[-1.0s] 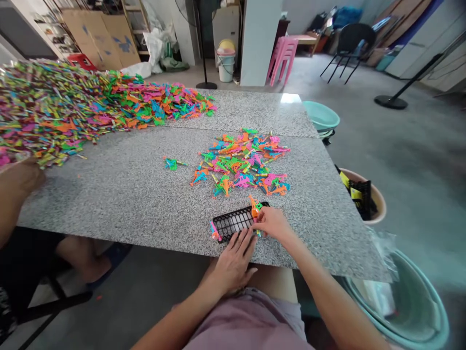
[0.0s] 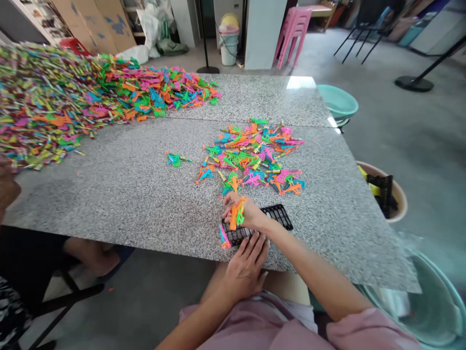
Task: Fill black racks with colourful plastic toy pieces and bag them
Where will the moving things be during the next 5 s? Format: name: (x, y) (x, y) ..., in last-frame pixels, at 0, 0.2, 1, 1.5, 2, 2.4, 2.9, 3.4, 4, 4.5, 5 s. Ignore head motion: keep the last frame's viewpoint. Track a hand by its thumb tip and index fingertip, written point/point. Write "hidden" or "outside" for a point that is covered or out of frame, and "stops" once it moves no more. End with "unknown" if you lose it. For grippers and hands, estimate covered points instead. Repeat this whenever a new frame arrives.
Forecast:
orange and green toy piece: (239, 214) (232, 214) (227, 224) (226, 222) stops
orange and blue toy piece: (293, 187) (293, 187) (293, 187) (293, 187) (295, 196) (310, 202) (248, 233) (239, 247) (253, 250) stops
pink and green toy piece: hidden hidden hidden hidden hidden (287, 178) (287, 178) (287, 178) (306, 186) (329, 190) (263, 213)
left hand: (267, 270)/(269, 243) (267, 271)/(269, 244) (235, 245)/(231, 242) (233, 245)/(232, 242) (234, 246)/(232, 240) (228, 253)/(214, 231) (230, 240)/(241, 223) (234, 244)/(243, 230) (231, 242)/(240, 231) (230, 242)/(241, 233) (228, 245)/(236, 233)

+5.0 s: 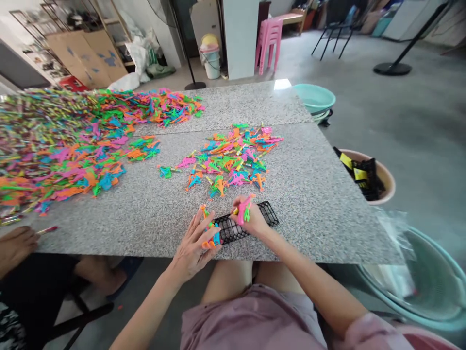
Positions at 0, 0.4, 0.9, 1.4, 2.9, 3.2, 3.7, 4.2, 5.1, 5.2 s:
black plastic rack: (244, 224) (245, 220) (241, 221) (242, 224) (240, 222) (239, 222) (238, 223) (237, 221) (236, 220) (234, 220)
pink and green toy piece: (245, 209) (214, 215) (210, 213) (210, 213) hidden hidden hidden hidden hidden hidden
orange and blue toy piece: (259, 180) (259, 180) (261, 179) (279, 197) (213, 232) (213, 232) (213, 232) hidden hidden hidden
blue and pink toy piece: (237, 179) (237, 179) (237, 179) (237, 179) (239, 180) (234, 207) (212, 214) (212, 220) hidden hidden
orange and green toy piece: hidden hidden hidden (218, 186) (218, 186) (218, 186) (218, 186) (217, 198) (216, 229) (215, 228)
left hand: (216, 243)/(221, 231) (217, 242)/(222, 229) (213, 237)/(219, 228) (211, 239)/(217, 228) (215, 236)/(219, 226) (214, 238)/(218, 227) (212, 236)/(217, 226) (211, 236)/(217, 228) (217, 234)/(220, 219) (216, 232)/(219, 220)
right hand: (232, 216)/(233, 210) (213, 218)/(210, 213) (266, 194)/(260, 192) (280, 186)/(278, 188) (243, 170)/(239, 174) (229, 207)/(225, 206) (215, 214)/(209, 212) unknown

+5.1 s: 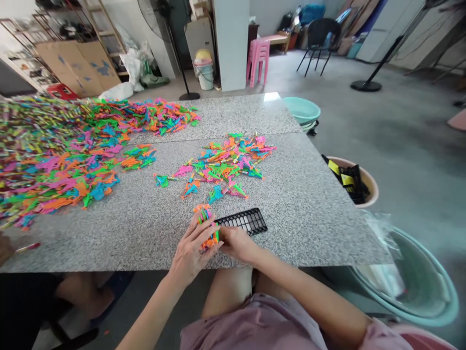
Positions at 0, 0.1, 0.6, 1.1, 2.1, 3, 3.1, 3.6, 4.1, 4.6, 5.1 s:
blue and green toy piece: (216, 194) (216, 194) (220, 199) (237, 198) (212, 211) (213, 214) (213, 214) hidden hidden hidden hidden
pink and green toy piece: (235, 191) (235, 191) (235, 191) (235, 191) (235, 191) (246, 191) (247, 193) (222, 233) stops
right hand: (223, 240)/(219, 235) (229, 222)/(225, 212) (235, 198)/(231, 198) (232, 212)/(235, 211) (214, 218)/(209, 212) (248, 197)/(251, 195) (246, 205)/(250, 208) (224, 239)/(222, 238) (229, 229)/(228, 223) (254, 196)/(252, 196) (255, 184)/(252, 183)

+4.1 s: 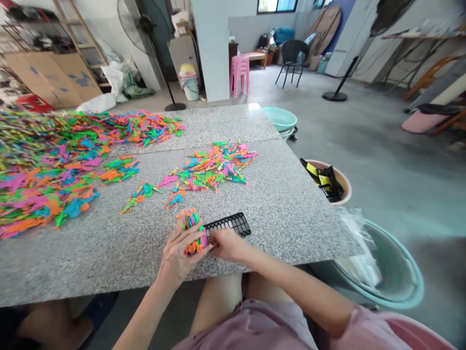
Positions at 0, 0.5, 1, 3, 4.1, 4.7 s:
blue and pink toy piece: hidden (237, 180) (238, 179) (239, 200) (206, 237) (205, 237)
green toy piece: hidden hidden hidden (242, 179) (242, 179) (253, 178)
right hand: (215, 235)/(214, 229) (239, 200)/(237, 201) (239, 189)/(235, 188) (241, 208)/(239, 200) (210, 247)/(206, 240) (262, 191)/(259, 189)

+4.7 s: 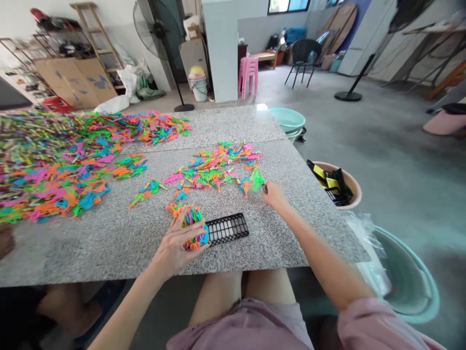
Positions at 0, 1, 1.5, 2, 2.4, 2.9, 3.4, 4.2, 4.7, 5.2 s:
green toy piece: (256, 180) (207, 219) (203, 214) stops
orange and blue toy piece: (245, 187) (245, 187) (246, 185) (250, 206) (222, 235) (227, 234) (219, 235) (208, 236) (207, 232) (207, 232)
orange and blue toy piece: hidden hidden hidden (250, 167) (250, 167) (250, 167) (250, 167) (250, 167) (255, 173) (236, 189)
right hand: (266, 193)/(263, 191) (206, 223)/(203, 223) (240, 182)/(236, 186) (248, 210)/(244, 203) (215, 243)/(218, 242) (218, 243)/(218, 242) (218, 244)/(217, 243) (218, 246)/(214, 240) (262, 178)/(262, 179) unknown

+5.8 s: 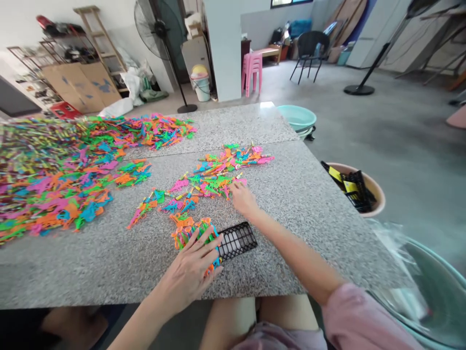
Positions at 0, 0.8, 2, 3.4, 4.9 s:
pink and green toy piece: (239, 183) (245, 199) (218, 259) stops
orange and green toy piece: hidden (230, 192) (230, 192) (216, 232) (212, 228)
pink and green toy piece: hidden hidden hidden (225, 194) (236, 246)
left hand: (217, 267)/(219, 262) (216, 267)/(220, 261) (222, 264)/(224, 246) (217, 267)/(225, 252) (217, 263)/(223, 252)
right hand: (233, 201)/(224, 195) (257, 207)/(255, 204) (239, 196)/(231, 192) (216, 235)/(210, 229) (229, 258)/(230, 258)

